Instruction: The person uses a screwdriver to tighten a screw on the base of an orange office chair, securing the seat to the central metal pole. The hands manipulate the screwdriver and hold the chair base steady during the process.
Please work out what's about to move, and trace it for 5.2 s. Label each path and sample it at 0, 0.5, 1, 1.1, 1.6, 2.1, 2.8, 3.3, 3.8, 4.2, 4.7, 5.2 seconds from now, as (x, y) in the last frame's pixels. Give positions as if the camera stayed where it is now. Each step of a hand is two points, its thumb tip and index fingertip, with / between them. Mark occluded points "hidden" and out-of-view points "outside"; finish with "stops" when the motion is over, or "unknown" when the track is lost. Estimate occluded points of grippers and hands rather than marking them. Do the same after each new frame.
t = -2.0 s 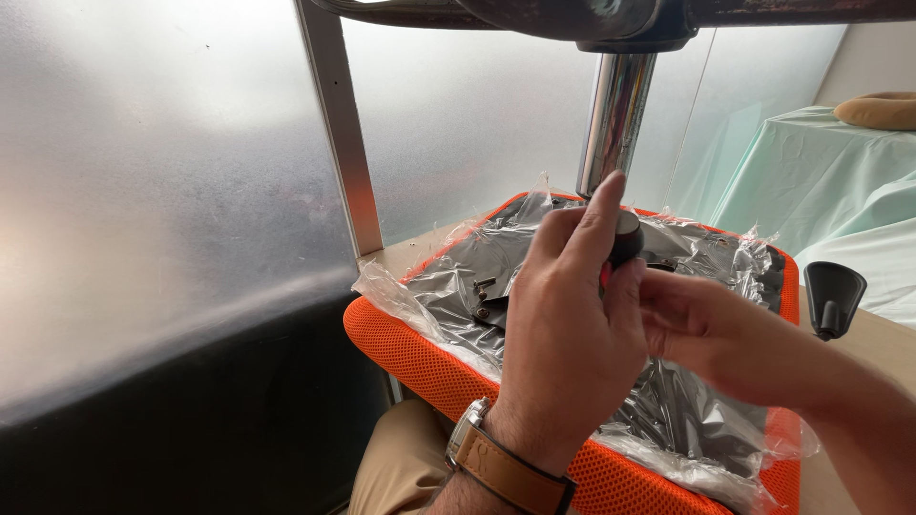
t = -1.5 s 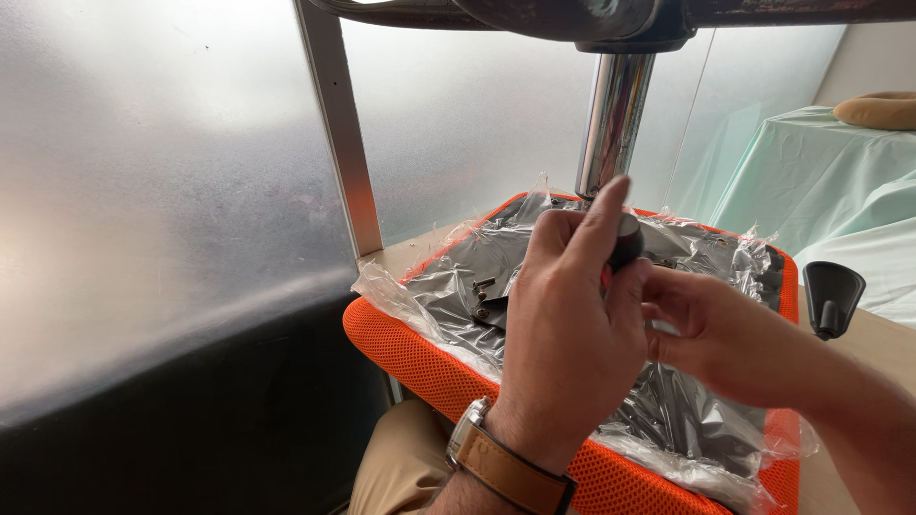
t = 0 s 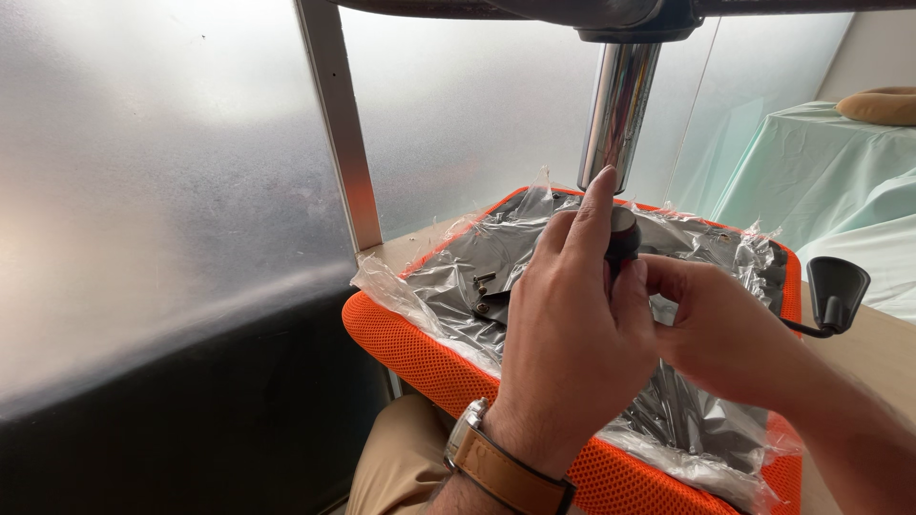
black and red screwdriver: (617, 255) (607, 262) (608, 263) (607, 263) (610, 264) (600, 259) (609, 261) (625, 263) (577, 257) (600, 254) (635, 255) (595, 260)
left hand: (634, 270)/(600, 175) (637, 267)/(602, 187) (646, 260)/(588, 169) (646, 261)/(583, 166) (649, 256)/(571, 148) (620, 261)/(588, 157) (635, 273)/(619, 176) (662, 264)/(631, 168) (628, 247)/(546, 169) (653, 248)/(577, 189) (662, 272)/(654, 206) (647, 256)/(595, 227)
right hand: (616, 319)/(606, 303) (611, 325)/(593, 299) (607, 325)/(614, 297) (611, 343)/(598, 297) (636, 321)/(620, 297) (618, 320)/(609, 291) (610, 321)/(604, 300) (632, 325)/(619, 319) (597, 328)/(603, 296) (612, 323)/(599, 290) (617, 323)/(625, 307) (601, 333)/(578, 293)

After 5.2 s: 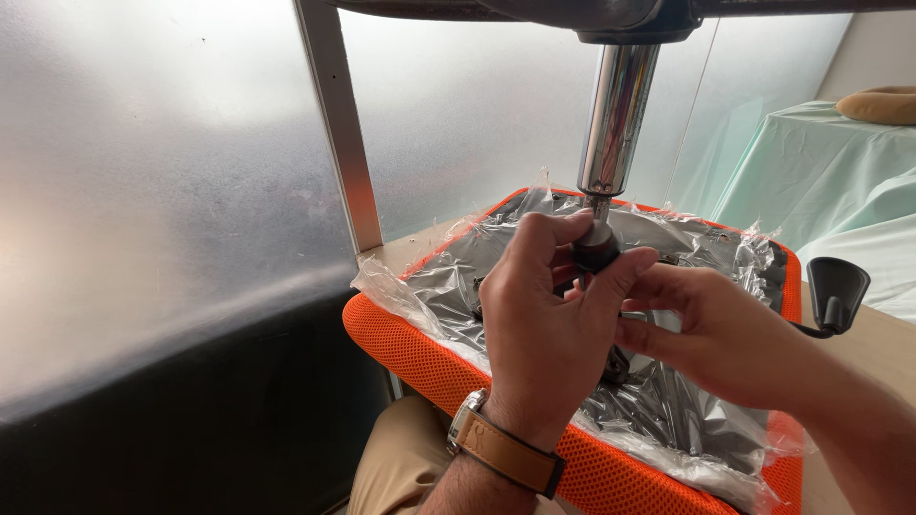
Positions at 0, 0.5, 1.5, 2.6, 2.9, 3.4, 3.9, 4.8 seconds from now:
black and red screwdriver: (595, 260) (601, 253) (611, 257) (603, 250) (611, 260) (618, 257) (622, 257) (638, 250)
left hand: (647, 256)/(594, 227) (639, 254)/(606, 188) (660, 254)/(599, 208) (630, 264)/(627, 184) (653, 267)/(622, 186) (655, 271)/(634, 174) (636, 272)/(629, 159) (647, 275)/(637, 161)
right hand: (601, 333)/(578, 293) (605, 307)/(596, 272) (616, 321)/(592, 303) (610, 322)/(614, 290) (623, 316)/(606, 298) (628, 328)/(613, 304) (619, 320)/(622, 304) (630, 324)/(607, 286)

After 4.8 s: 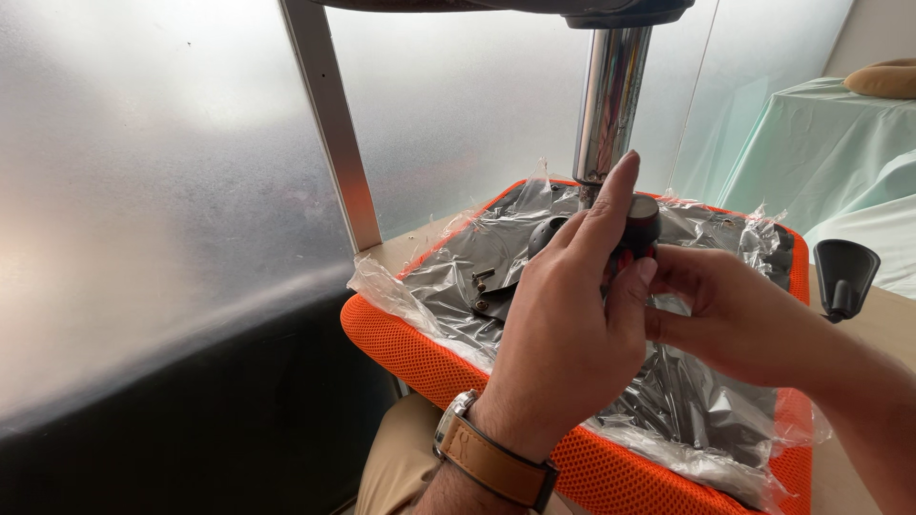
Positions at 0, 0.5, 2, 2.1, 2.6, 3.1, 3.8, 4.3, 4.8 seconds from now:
black and red screwdriver: (633, 245) (614, 244) (621, 253) (613, 249) (601, 247) (609, 254) (611, 255) (611, 256) (627, 257)
left hand: (641, 270)/(627, 154) (635, 252)/(608, 156) (656, 260)/(622, 187) (636, 254)/(621, 169) (619, 253)/(604, 174) (646, 258)/(613, 182) (639, 262)/(610, 182) (651, 260)/(617, 183) (673, 258)/(619, 174)
right hand: (629, 319)/(604, 281) (619, 318)/(602, 286) (614, 328)/(610, 291) (621, 323)/(590, 288) (618, 327)/(597, 296) (620, 329)/(604, 302) (614, 324)/(602, 307) (619, 318)/(597, 293) (623, 336)/(611, 321)

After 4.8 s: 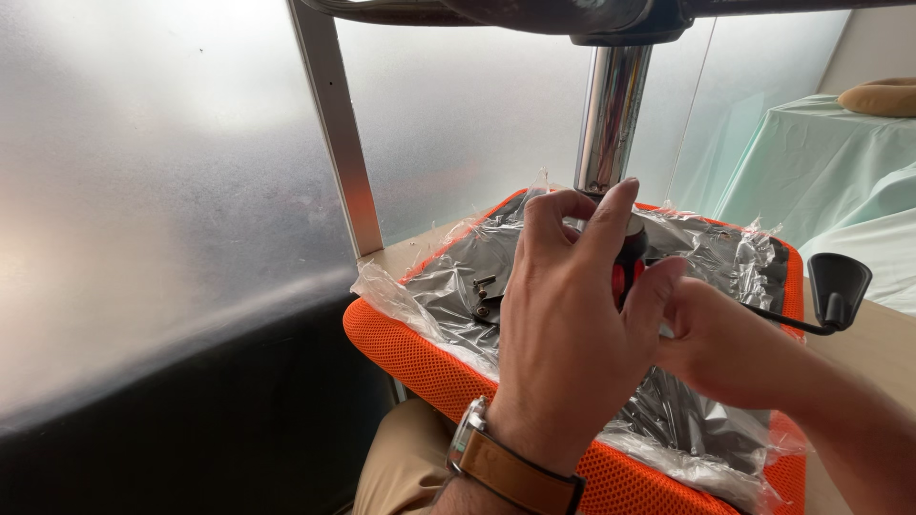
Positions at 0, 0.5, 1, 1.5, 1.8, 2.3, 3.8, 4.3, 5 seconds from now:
black and red screwdriver: (625, 265) (644, 267) (640, 264) (613, 253) (622, 265) (631, 269) (637, 262) (613, 258) (594, 256)
left hand: (670, 266)/(619, 184) (667, 273)/(637, 175) (665, 270)/(626, 170) (631, 271)/(612, 178) (651, 275)/(611, 177) (668, 280)/(629, 184) (639, 289)/(650, 186) (642, 273)/(625, 169) (625, 266)/(580, 185)
right hand: (622, 342)/(610, 328) (630, 329)/(622, 324) (617, 306)/(621, 299) (611, 326)/(601, 289) (622, 337)/(610, 322) (628, 336)/(613, 311) (627, 328)/(612, 300) (614, 330)/(591, 302) (611, 329)/(588, 304)

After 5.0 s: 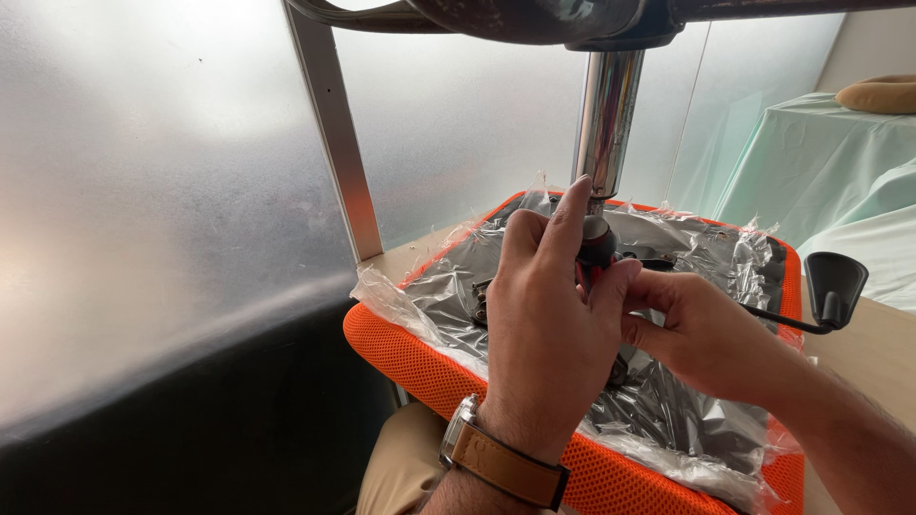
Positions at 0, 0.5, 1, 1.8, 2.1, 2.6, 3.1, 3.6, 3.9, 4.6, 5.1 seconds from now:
black and red screwdriver: (595, 256) (608, 261) (606, 257) (588, 257) (607, 259) (604, 276) (550, 252) (480, 237) (475, 224) (537, 199) (519, 198)
orange office chair: (598, 305) (598, 305) (598, 305) (598, 305) (598, 305) (598, 305) (598, 305) (598, 305) (598, 305) (595, 308) (619, 291)
left hand: (626, 267)/(582, 186) (646, 270)/(604, 180) (644, 269)/(620, 178) (632, 269)/(598, 196) (648, 274)/(616, 185) (642, 287)/(629, 212) (594, 255)/(561, 188) (510, 220)/(485, 182) (539, 211)/(485, 165) (566, 199)/(544, 176) (561, 166)/(544, 162)
right hand: (612, 329)/(589, 304) (617, 327)/(601, 307) (600, 323)/(599, 304) (598, 339)/(590, 307) (615, 336)/(601, 310) (664, 286)/(660, 264) (631, 320)/(649, 243) (642, 283)/(656, 237) (574, 378)/(606, 304) (536, 499)/(515, 380) (710, 465)/(626, 368)

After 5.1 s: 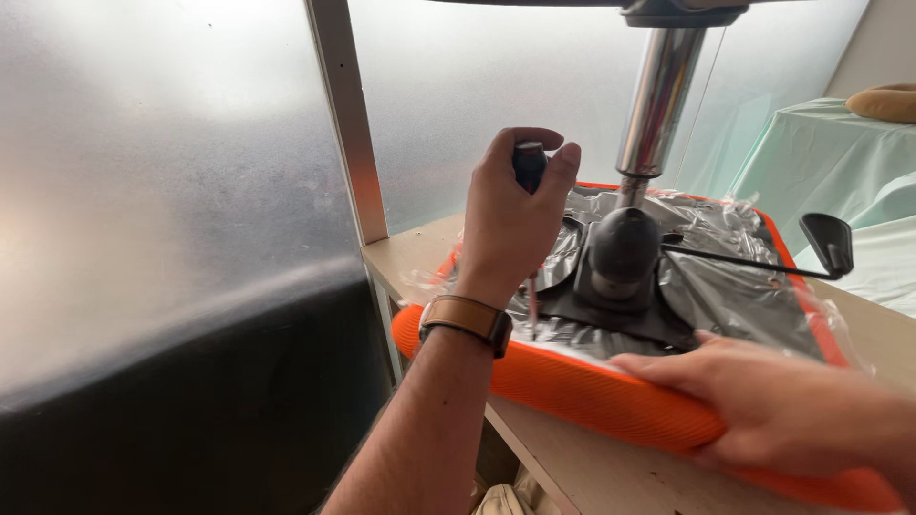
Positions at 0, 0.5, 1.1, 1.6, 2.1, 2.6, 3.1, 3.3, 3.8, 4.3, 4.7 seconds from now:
black and red screwdriver: (530, 186) (437, 200) (460, 223) (456, 205) (475, 241) (484, 259) (562, 300) (569, 301) (590, 291) (641, 221) (713, 186)
orange office chair: (625, 283) (612, 276) (606, 273) (629, 287) (634, 279) (628, 279) (637, 274) (635, 275) (629, 269) (623, 280) (652, 270)
left hand: (574, 153)/(556, 149) (457, 182)/(434, 148) (490, 218)/(477, 184) (491, 201)/(473, 157) (510, 222)/(490, 203) (457, 234)/(443, 227) (488, 256)/(427, 248) (489, 268)/(452, 242) (474, 293)/(484, 267) (496, 273)/(451, 233) (612, 207)/(560, 142)
right hand: (716, 457)/(631, 361) (644, 220)/(726, 176) (583, 218)/(598, 205) (630, 240)/(631, 228) (634, 223)/(673, 168) (518, 296)/(540, 280) (594, 327)/(607, 296) (594, 330)/(619, 307) (608, 320)/(643, 301) (666, 228)/(731, 182) (666, 207)/(714, 201)

